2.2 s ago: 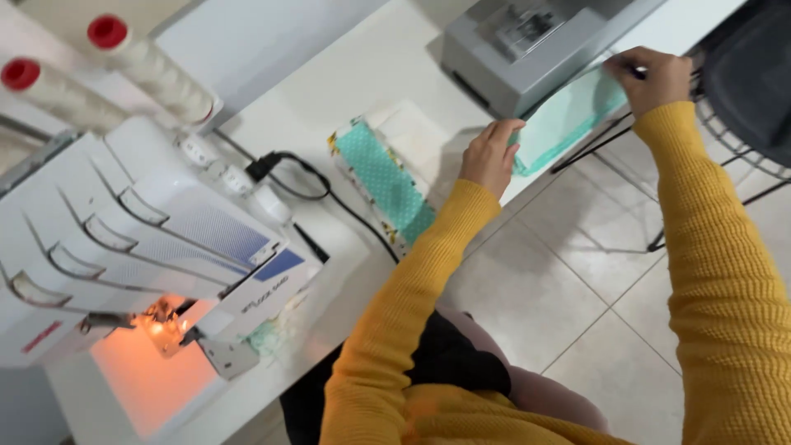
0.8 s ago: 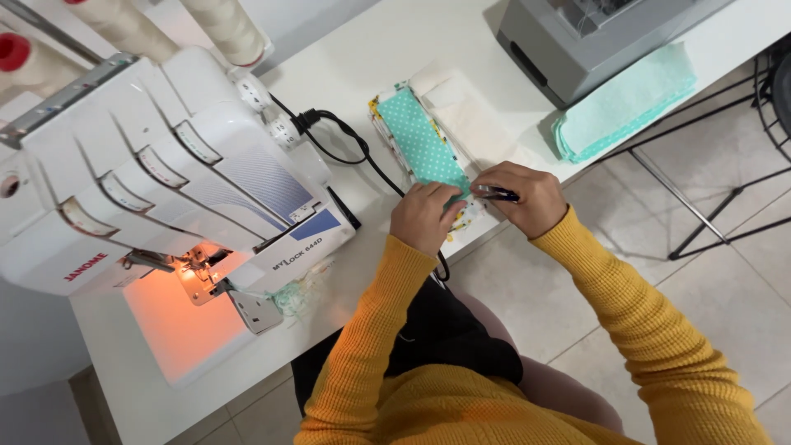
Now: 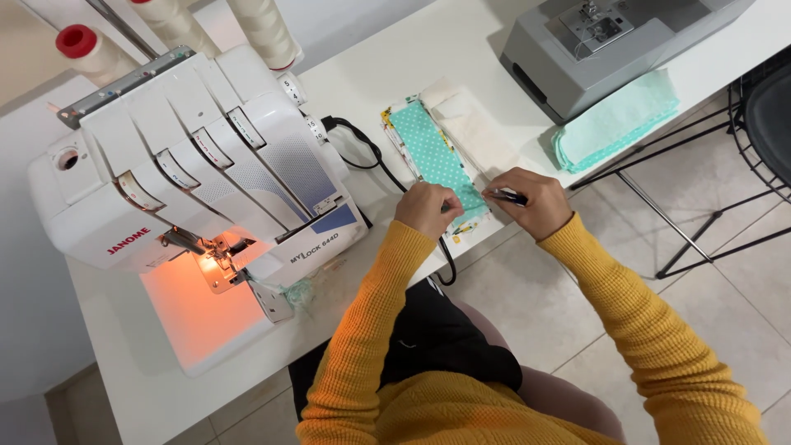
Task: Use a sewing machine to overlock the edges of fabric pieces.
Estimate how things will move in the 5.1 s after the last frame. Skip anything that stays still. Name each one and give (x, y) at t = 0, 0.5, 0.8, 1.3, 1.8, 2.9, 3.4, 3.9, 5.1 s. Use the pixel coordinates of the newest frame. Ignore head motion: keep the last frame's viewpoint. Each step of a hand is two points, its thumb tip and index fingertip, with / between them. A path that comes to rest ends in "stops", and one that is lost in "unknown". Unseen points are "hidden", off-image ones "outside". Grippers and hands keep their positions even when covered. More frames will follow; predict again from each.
teal polka-dot fabric strip: (436, 158) (452, 189) (440, 209) outside (253, 387) (222, 355) (215, 358) (194, 366) (218, 338)
white fabric strip: (476, 133) (476, 133) (476, 133) (476, 133) (476, 133) (475, 144) (489, 188) outside (222, 419)
dark thread snips: (508, 195) (506, 208) (471, 258) (296, 420) (317, 393) (536, 180) (551, 213) (207, 416) (277, 424)
left hand: (460, 213)/(455, 211) (442, 172)/(437, 170) (417, 265)/(394, 247) outside (192, 363)/(188, 364) (199, 364)/(189, 327) (201, 372)/(191, 356) outside/(173, 379) (194, 402)/(190, 391)
right hand: (490, 199)/(490, 189) (465, 207)/(482, 181) (430, 252)/(462, 221) outside/(254, 429) (288, 405)/(292, 385) (511, 183)/(509, 174) (520, 187)/(510, 183) (220, 420)/(156, 429) (280, 397)/(249, 394)

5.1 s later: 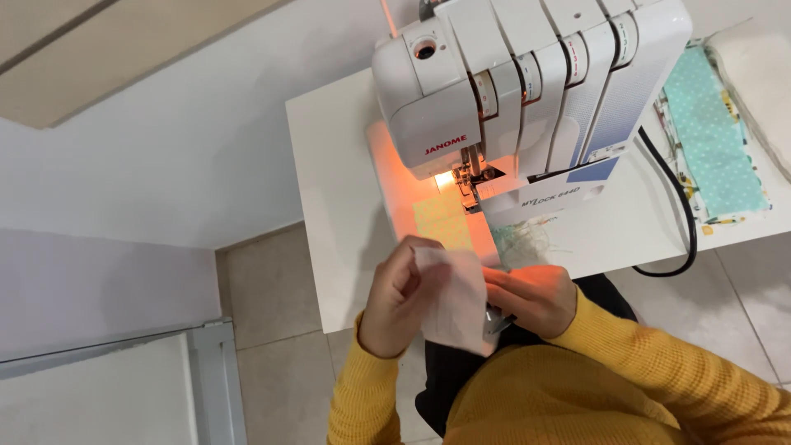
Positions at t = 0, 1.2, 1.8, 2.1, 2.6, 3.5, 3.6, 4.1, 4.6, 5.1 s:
teal polka-dot fabric strip: (445, 226) (488, 281) (485, 276) (481, 292) (497, 302) (500, 306) (502, 304) (486, 323) hidden hidden
white fabric strip: (452, 298) (505, 324) (504, 351) (495, 360) (489, 363) (497, 368) (495, 367) (496, 358) (475, 290) (463, 251)
dark thread snips: (498, 321) (544, 262) (559, 277) (564, 291) (569, 303) (573, 306) (578, 308) (563, 316) (510, 251) (540, 254)
left hand: (448, 273)/(445, 263) (470, 305)/(470, 301) (497, 315)/(474, 302) (500, 321)/(490, 311) (503, 328)/(486, 325) (505, 323)/(494, 326) (505, 326)/(490, 325) (478, 308)/(451, 298) (459, 267)/(450, 257) (459, 276)/(463, 259)
right hand: (497, 299)/(480, 286) (504, 288)/(503, 278) (520, 286)/(514, 277) (518, 297)/(505, 287) (519, 300)/(511, 294) (520, 303)/(515, 295) (524, 304)/(518, 298) (511, 310)/(506, 298) (484, 247)/(490, 238) (518, 240)/(505, 221)

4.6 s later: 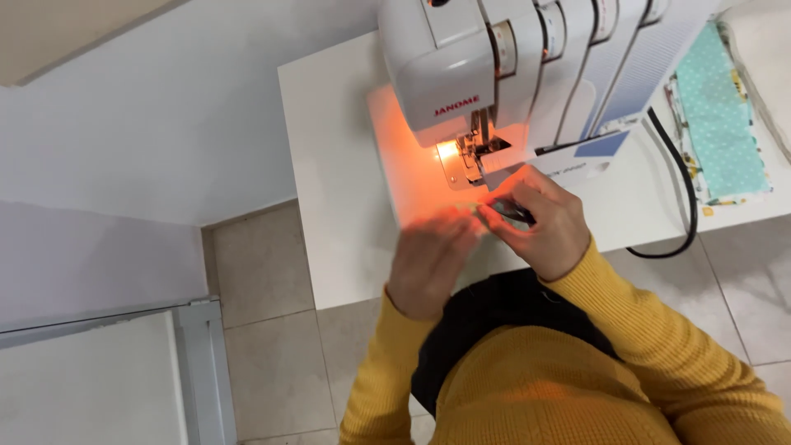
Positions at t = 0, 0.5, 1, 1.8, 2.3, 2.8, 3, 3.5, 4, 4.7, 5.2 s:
teal polka-dot fabric strip: hidden hidden hidden hidden hidden hidden hidden (470, 265) (483, 274) (496, 271) (507, 268)
white fabric strip: (482, 241) (476, 221) (473, 220) (470, 211) (474, 207) (476, 211) (463, 210) (462, 238) (469, 249) (477, 264) (484, 273)
dark thread snips: (513, 213) (543, 216) (539, 232) (502, 220) (499, 221) (517, 222) (575, 254) (531, 304) (577, 364) (566, 407) (552, 419)
left hand: (461, 228)/(452, 216) (460, 238)/(465, 221) (471, 243)/(463, 215) (462, 234)/(459, 198) (467, 230)/(458, 189) (471, 232)/(461, 191) (462, 254)/(453, 220) (461, 300)/(450, 282) (484, 304)/(482, 289) (458, 304)/(480, 306) (430, 295)/(475, 280)
right hand: (486, 209)/(493, 199) (520, 203)/(509, 182) (528, 223)/(509, 206) (508, 204)/(496, 181) (496, 210)/(484, 183) (509, 208)/(502, 193) (537, 228)/(540, 228) (500, 297)/(508, 285) (532, 328)/(542, 314) (550, 350)/(528, 340) (533, 359)/(515, 350)

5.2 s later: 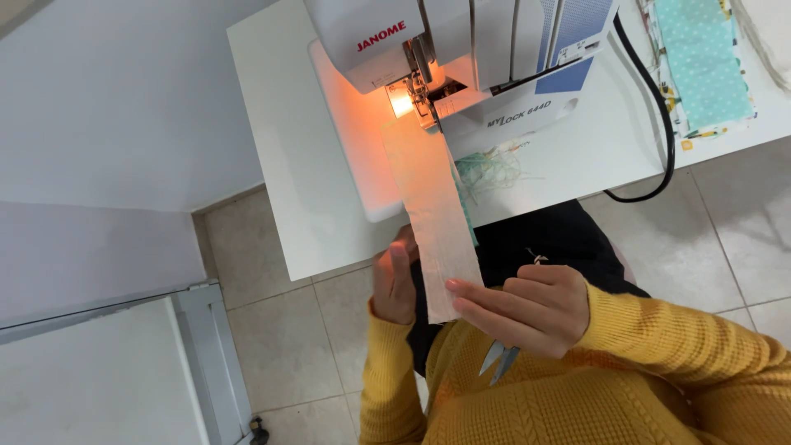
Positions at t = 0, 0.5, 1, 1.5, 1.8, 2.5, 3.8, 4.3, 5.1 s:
teal polka-dot fabric strip: (467, 216) (461, 200) (453, 182) (454, 182) (455, 172) (458, 172) hidden hidden hidden
white fabric strip: (439, 220) (442, 222) (434, 208) (434, 199) (434, 194) (437, 187) (440, 179) (439, 180) (435, 171)
dark thread snips: (501, 360) (496, 352) (493, 333) (490, 319) (493, 314) (497, 306) (491, 286) (487, 285) (474, 269)
left hand: (385, 246)/(438, 232) (430, 185)/(423, 146) (416, 176)/(418, 141) (409, 174)/(408, 138) (413, 171)/(408, 131) (417, 161)/(408, 116) (431, 199)/(431, 156) (431, 193)/(423, 148) (417, 172)/(411, 130)
right hand: (485, 303)/(464, 293) (488, 302)/(463, 288) (483, 290)/(461, 273) (482, 277)/(461, 259) (488, 271)/(463, 252) (489, 262)/(464, 242) (492, 250)/(467, 230) (481, 243)/(460, 228) (471, 221)/(451, 209)

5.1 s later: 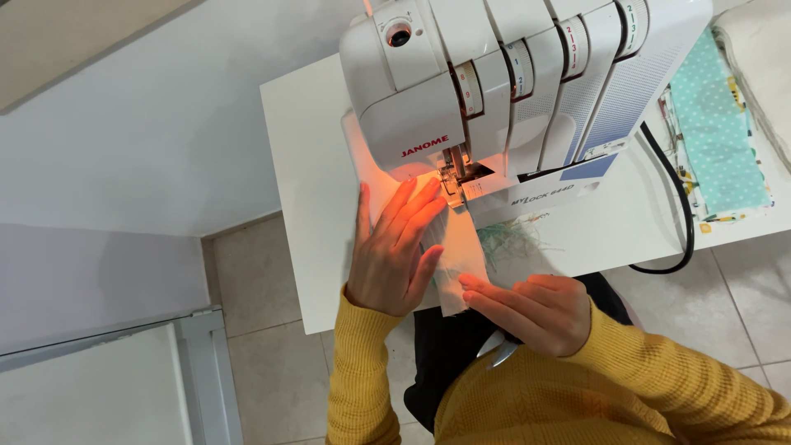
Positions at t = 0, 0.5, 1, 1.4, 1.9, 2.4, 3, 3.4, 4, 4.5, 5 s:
white fabric strip: (460, 245) (452, 243) (431, 226) (430, 242) (430, 240) (428, 226) (424, 216) (423, 211) (420, 201) (416, 195) (417, 202)
dark thread snips: (499, 347) (497, 337) (497, 325) (507, 332) (508, 336) (501, 323) (500, 319) (501, 312) (498, 300) (489, 283) (486, 276)
left hand: (442, 245)/(437, 203) (438, 238)/(431, 194) (452, 283)/(443, 274) (436, 314)/(439, 304) (439, 316)/(439, 305) (457, 306)/(450, 270) (449, 317)/(449, 259) (444, 312)/(444, 251) (447, 302)/(441, 237) (441, 292)/(432, 222) (435, 283)/(423, 215)
right hand: (495, 295)/(476, 285) (492, 291)/(470, 275) (487, 287)/(463, 270) (496, 293)/(473, 282) (499, 304)/(477, 287) (495, 292)/(475, 278) (491, 286)/(471, 274) (497, 284)/(470, 265) (481, 268)/(464, 250) (484, 259)/(461, 235) (486, 254)/(456, 231)

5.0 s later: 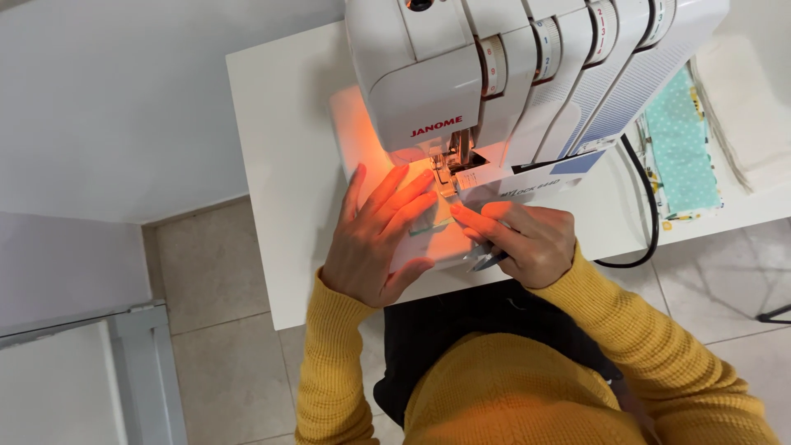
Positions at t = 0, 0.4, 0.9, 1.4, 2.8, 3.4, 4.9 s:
white fabric strip: (420, 179) (415, 180) (411, 175) (402, 172) (350, 109) (375, 179) (485, 363)
dark thread snips: (488, 256) (485, 250) (552, 288) (559, 270) (549, 262) (560, 264) (528, 328)
left hand: (440, 262)/(426, 193) (433, 256)/(435, 200) (430, 242)/(431, 188) (436, 228)/(430, 177) (404, 169)/(384, 151) (377, 218)/(355, 174) (470, 365)/(464, 358)
right hand: (486, 235)/(460, 210) (494, 230)/(458, 204) (531, 251)/(534, 257) (539, 237)/(560, 259) (531, 228)/(534, 232) (553, 263)/(521, 227) (490, 353)/(490, 328)

